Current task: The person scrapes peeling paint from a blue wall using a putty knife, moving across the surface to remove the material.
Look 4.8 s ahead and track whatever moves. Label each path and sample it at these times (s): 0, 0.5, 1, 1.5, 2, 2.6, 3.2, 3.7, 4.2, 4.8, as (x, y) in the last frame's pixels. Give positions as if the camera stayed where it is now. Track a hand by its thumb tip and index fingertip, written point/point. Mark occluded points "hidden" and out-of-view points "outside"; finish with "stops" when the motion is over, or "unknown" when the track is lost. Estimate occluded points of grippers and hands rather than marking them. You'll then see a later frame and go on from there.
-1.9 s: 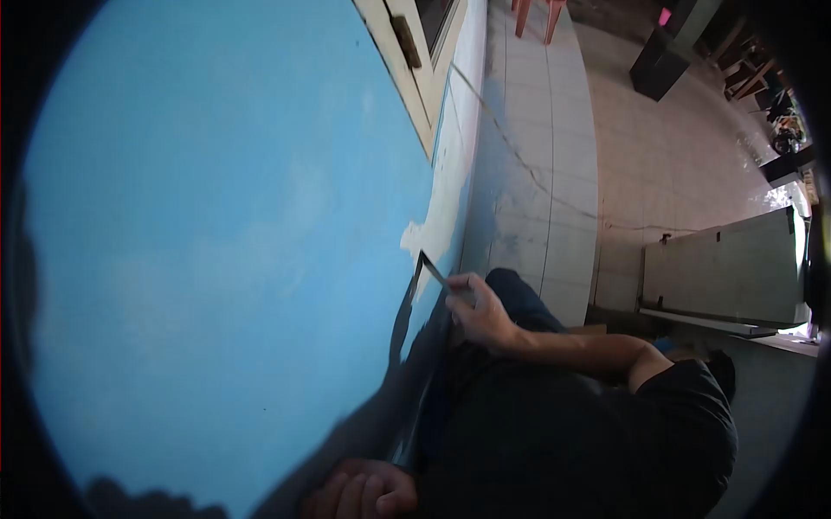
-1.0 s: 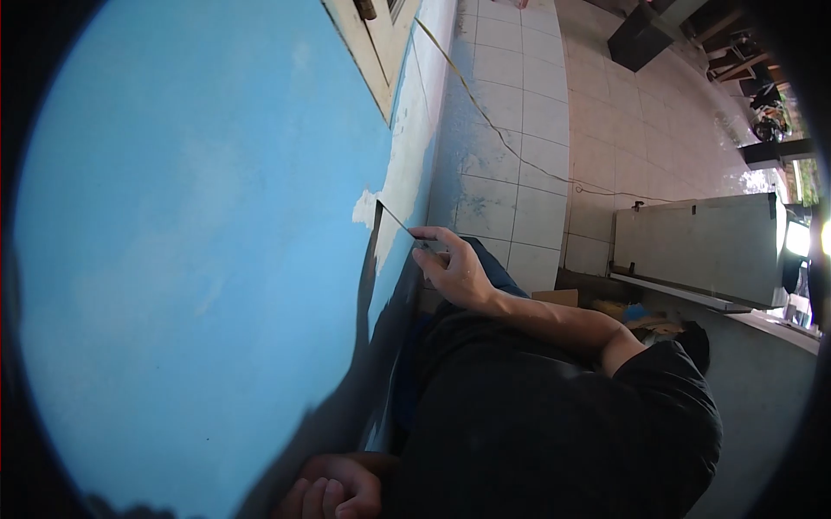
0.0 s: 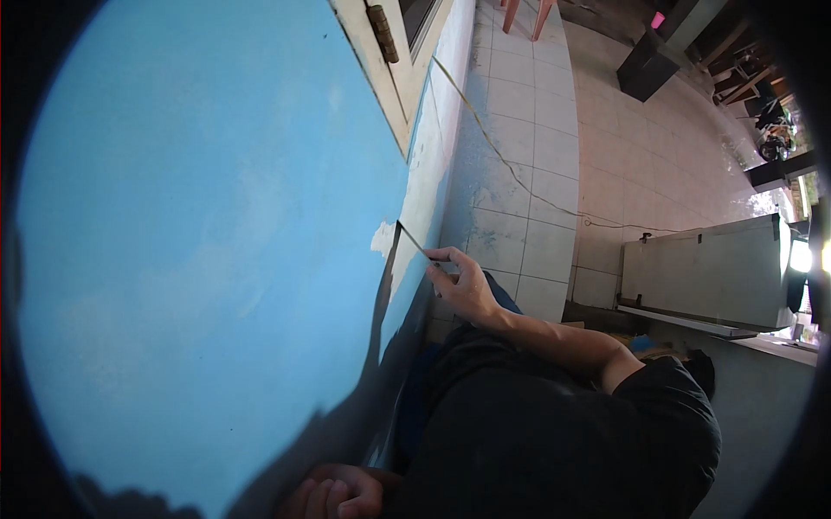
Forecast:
metal putty knife: (423, 252) (426, 251) (431, 257) (435, 254) (430, 272) (427, 266) (448, 251) (709, 202) hidden (424, 265)
left hand: outside/(341, 487) outside/(336, 487) outside/(333, 518) outside/(349, 517) outside/(335, 508) outside/(336, 512) outside/(334, 506) outside unknown
right hand: (429, 270)/(428, 257) (431, 263)/(429, 252) (438, 269)/(435, 258) (442, 266)/(439, 253) (439, 288)/(435, 275) (436, 280)/(435, 266) (451, 274)/(447, 261) (694, 223)/(676, 209) unknown

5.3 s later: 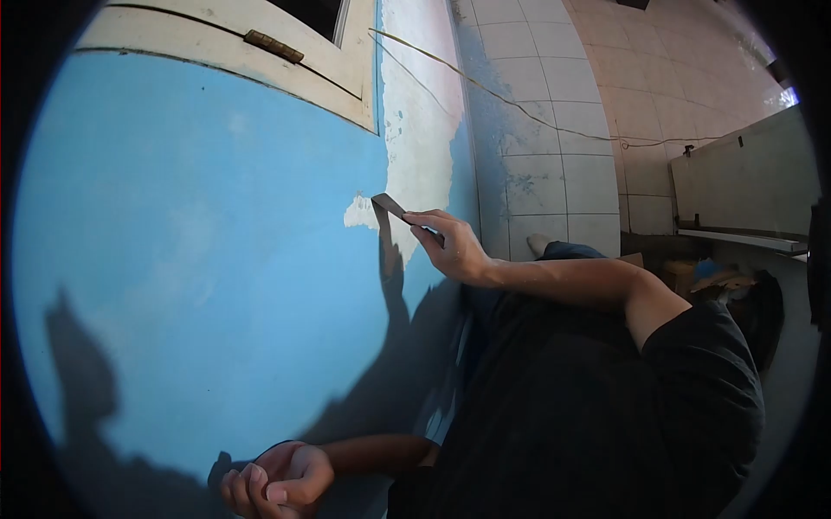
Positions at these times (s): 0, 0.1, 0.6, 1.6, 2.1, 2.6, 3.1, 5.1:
metal putty knife: (404, 215) (402, 232) (405, 216) (408, 217) (411, 217) (398, 216) (402, 219) (405, 217)
left hand: (265, 498)/(248, 477) (263, 495)/(246, 474) (259, 484)/(248, 466) (254, 458)/(250, 443) (252, 456)/(253, 435) (252, 461)/(253, 433) (250, 454)/(253, 428) (239, 471)/(246, 447)

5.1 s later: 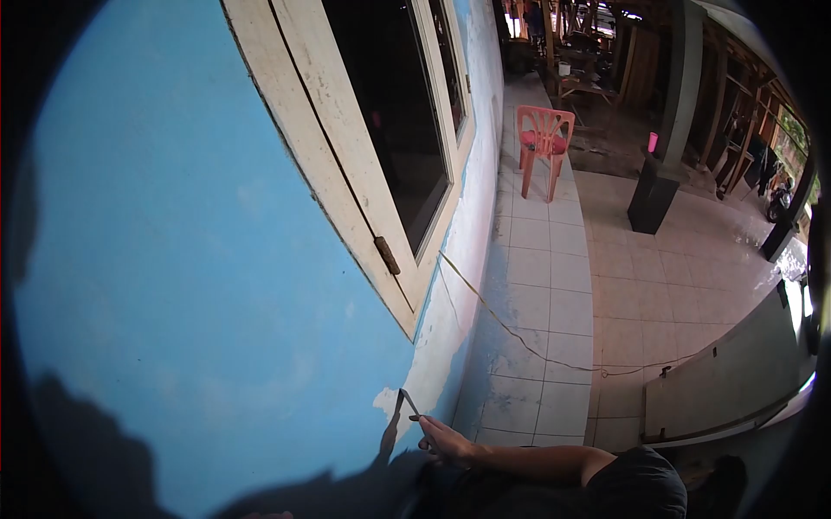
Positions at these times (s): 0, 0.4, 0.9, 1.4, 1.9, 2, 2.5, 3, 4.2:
left hand: outside outside/(280, 518) outside unknown
right hand: (422, 418)/(413, 423) (423, 419)/(412, 437) (424, 417)/(417, 438) (424, 421)/(420, 441) (433, 416)/(428, 435) (433, 416)/(428, 435) (434, 415)/(429, 435) (432, 416)/(428, 436) (417, 420)/(415, 403)

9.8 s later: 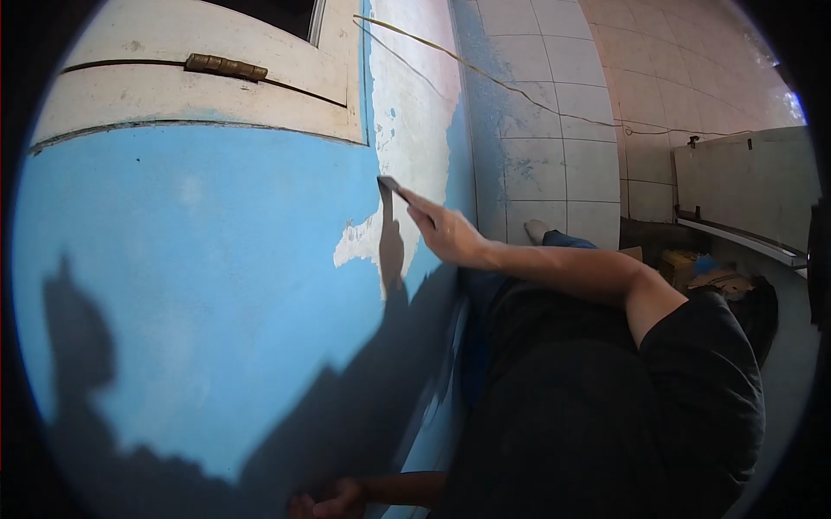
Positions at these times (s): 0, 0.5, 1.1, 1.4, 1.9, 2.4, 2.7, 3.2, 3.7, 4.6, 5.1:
metal putty knife: (404, 195) (426, 229) (406, 224) (404, 235) (399, 209) (400, 226) (401, 233) (395, 242) (391, 249) (390, 229) (390, 238)
left hand: (325, 518)/(308, 493) outside/(305, 493) (314, 510)/(305, 490) (306, 507)/(302, 492) (305, 507)/(305, 491) (303, 504)/(302, 490) stops
right hand: (415, 218)/(406, 194) (429, 220)/(431, 244) (402, 214)/(424, 242) (398, 216)/(421, 247) (394, 197)/(413, 233) (396, 214)/(418, 251) (394, 223)/(417, 257) (389, 228)/(415, 265) (385, 228)/(409, 265) (387, 218)/(405, 257) (384, 225)/(409, 263)

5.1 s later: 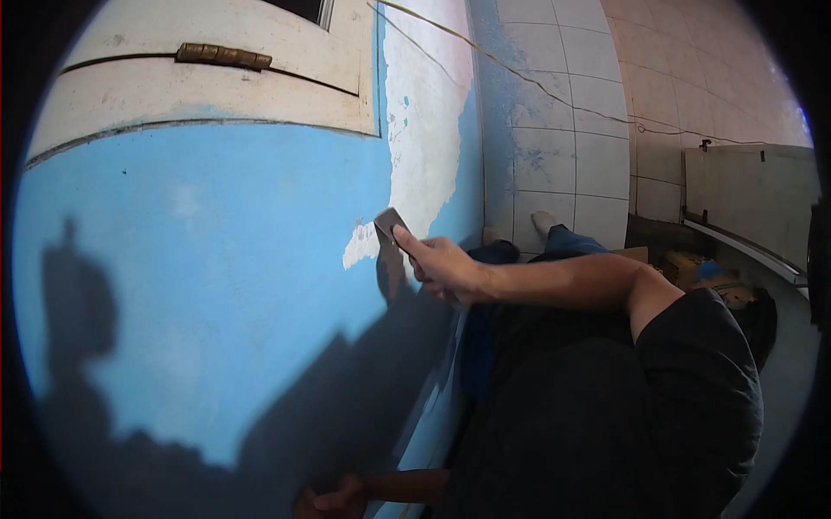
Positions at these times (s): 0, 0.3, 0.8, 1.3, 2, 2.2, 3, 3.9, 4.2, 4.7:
metal putty knife: (403, 239) (405, 233) (408, 230) (411, 233) (412, 236) (404, 212) (400, 174) (399, 284) (404, 284) (401, 256)
left hand: (311, 509)/(312, 492) (311, 507)/(309, 492) (310, 505)/(303, 493) (310, 507)/(309, 491) (310, 507)/(306, 491) (311, 507)/(305, 492) (313, 505)/(306, 494) (344, 518)/(339, 504) (370, 499)/(365, 489) (377, 467)/(371, 464)
right hand: (396, 226)/(421, 265) (399, 220)/(423, 258) (404, 212)/(428, 251) (409, 222)/(436, 259) (409, 224)/(436, 258) (403, 200)/(428, 236) (399, 163)/(414, 199) (418, 305)/(407, 282) (416, 296)/(408, 277) (412, 280)/(410, 250)

